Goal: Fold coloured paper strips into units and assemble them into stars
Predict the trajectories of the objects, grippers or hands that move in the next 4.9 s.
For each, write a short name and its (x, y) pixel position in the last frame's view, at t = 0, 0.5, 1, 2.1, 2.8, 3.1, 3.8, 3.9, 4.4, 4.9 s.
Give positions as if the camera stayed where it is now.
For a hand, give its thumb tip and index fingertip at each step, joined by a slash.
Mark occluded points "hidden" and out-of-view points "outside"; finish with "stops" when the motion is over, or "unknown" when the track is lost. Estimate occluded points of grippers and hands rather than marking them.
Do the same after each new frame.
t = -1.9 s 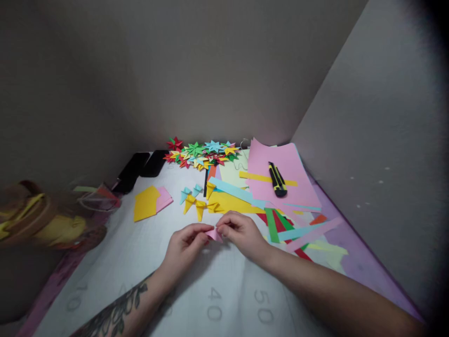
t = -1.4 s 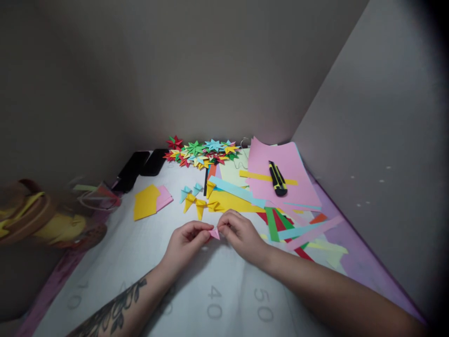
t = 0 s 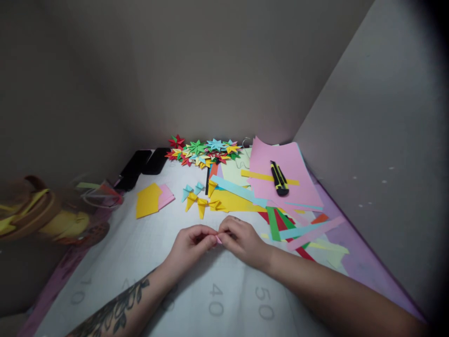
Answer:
folded pink paper unit: (218, 240) (218, 240) (217, 234) (216, 231) (213, 233) (206, 226) (213, 231) (213, 233) (210, 232) (209, 233)
left hand: (217, 237)/(218, 239) (216, 237)/(218, 239) (211, 231)/(213, 235) (221, 246)/(216, 221) (207, 226)/(206, 232) (198, 217)/(198, 226) (205, 223)/(204, 231) (206, 225)/(205, 232) (205, 231)/(205, 229) (203, 233)/(203, 230)
right hand: (221, 235)/(220, 239) (218, 235)/(222, 239) (220, 235)/(221, 231) (224, 226)/(226, 224) (220, 229)/(223, 227) (224, 224)/(227, 223) (220, 233)/(217, 229) stops

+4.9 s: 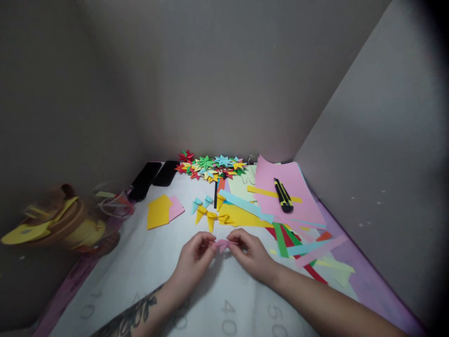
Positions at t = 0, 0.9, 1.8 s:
right hand: (231, 244)/(229, 244) (226, 250)/(225, 253) (228, 246)/(228, 251)

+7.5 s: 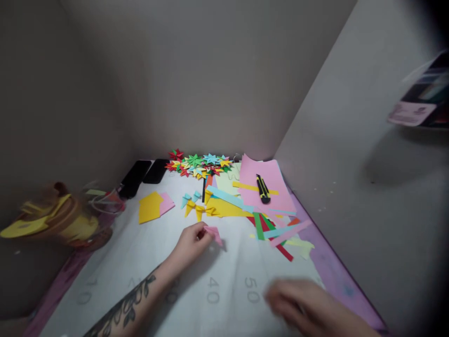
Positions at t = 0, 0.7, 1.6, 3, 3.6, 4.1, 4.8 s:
folded pink paper unit: (215, 235) (210, 236) (208, 236) (178, 222) (178, 218) stops
left hand: (210, 233)/(210, 240) (208, 234)/(208, 239) (205, 233)/(206, 242) (176, 215)/(175, 221) (175, 209)/(171, 214) (162, 206)/(157, 209) (172, 203)/(167, 210)

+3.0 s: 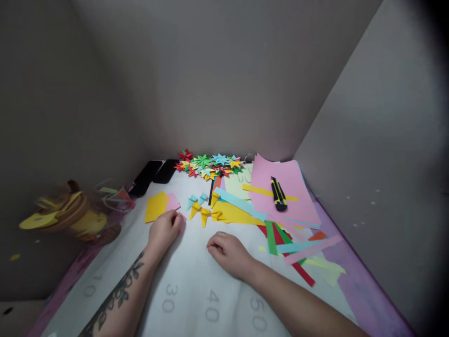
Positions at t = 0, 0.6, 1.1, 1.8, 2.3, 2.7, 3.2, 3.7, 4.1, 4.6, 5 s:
pink paper square: (173, 202) (173, 202) (173, 202) (173, 200) (174, 205) (207, 220) (208, 235) (213, 234) stops
left hand: (180, 216)/(179, 223) (179, 211)/(176, 215) (166, 206)/(163, 209) (177, 204)/(172, 210) (168, 198)/(168, 199) (197, 217)/(192, 226) (201, 227)/(198, 225) (205, 235)/(206, 233) (208, 240)/(206, 241) stops
right hand: (212, 248)/(209, 252) (212, 249)/(208, 253) (212, 251)/(208, 254) (212, 250)/(207, 255) (212, 250)/(208, 255) (220, 239)/(220, 216) (219, 240)/(213, 237) (221, 232)/(224, 234) stops

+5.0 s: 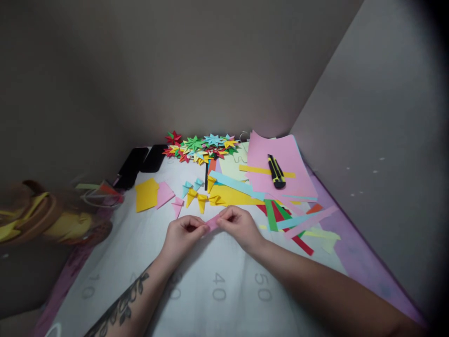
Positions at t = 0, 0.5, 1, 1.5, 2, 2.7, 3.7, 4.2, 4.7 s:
pink paper square: (213, 223) (212, 223) (213, 225) (212, 224) (212, 221) (212, 220) (213, 221) (214, 217) (208, 213)
left hand: (208, 227)/(204, 231) (207, 227)/(201, 232) (209, 227)/(203, 233) (206, 224)/(202, 228) (204, 222)/(200, 223) (207, 223)/(198, 214) (208, 226)/(204, 220) (208, 225)/(202, 221) (204, 219)/(196, 216)
right hand: (217, 220)/(223, 223) (216, 219)/(222, 222) (217, 216)/(224, 216) (219, 220)/(219, 213) (221, 217)/(225, 208) (221, 216)/(225, 208) (221, 218)/(225, 209) (214, 225)/(220, 203) (227, 205)/(236, 193)

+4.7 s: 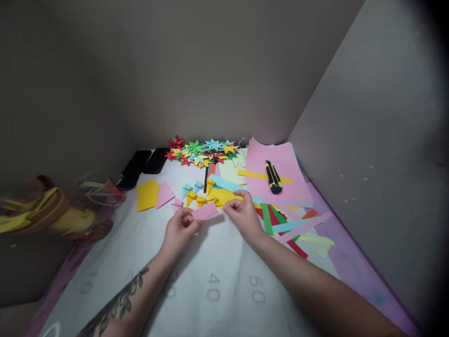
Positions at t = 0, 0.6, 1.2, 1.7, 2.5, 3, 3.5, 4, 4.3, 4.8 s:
pink paper square: (206, 213) (208, 216) (205, 223) (218, 226) (214, 224) (214, 224) (214, 223) (216, 224) (216, 227) (212, 225)
left hand: (202, 219)/(195, 216) (203, 223)/(198, 209) (201, 223)/(200, 214) (209, 235)/(218, 235) (212, 241)/(219, 242) (213, 240)/(223, 236) (215, 242)/(219, 239) (214, 243)/(220, 241) (202, 232)/(216, 230) (207, 235)/(213, 236)
right hand: (224, 206)/(234, 195) (219, 218)/(215, 219) (208, 238)/(208, 241) (227, 231)/(222, 236) (224, 223)/(225, 228) (224, 222)/(225, 227) (224, 222)/(224, 226) (226, 223)/(228, 219) (229, 218)/(229, 218) (227, 232)/(216, 236)

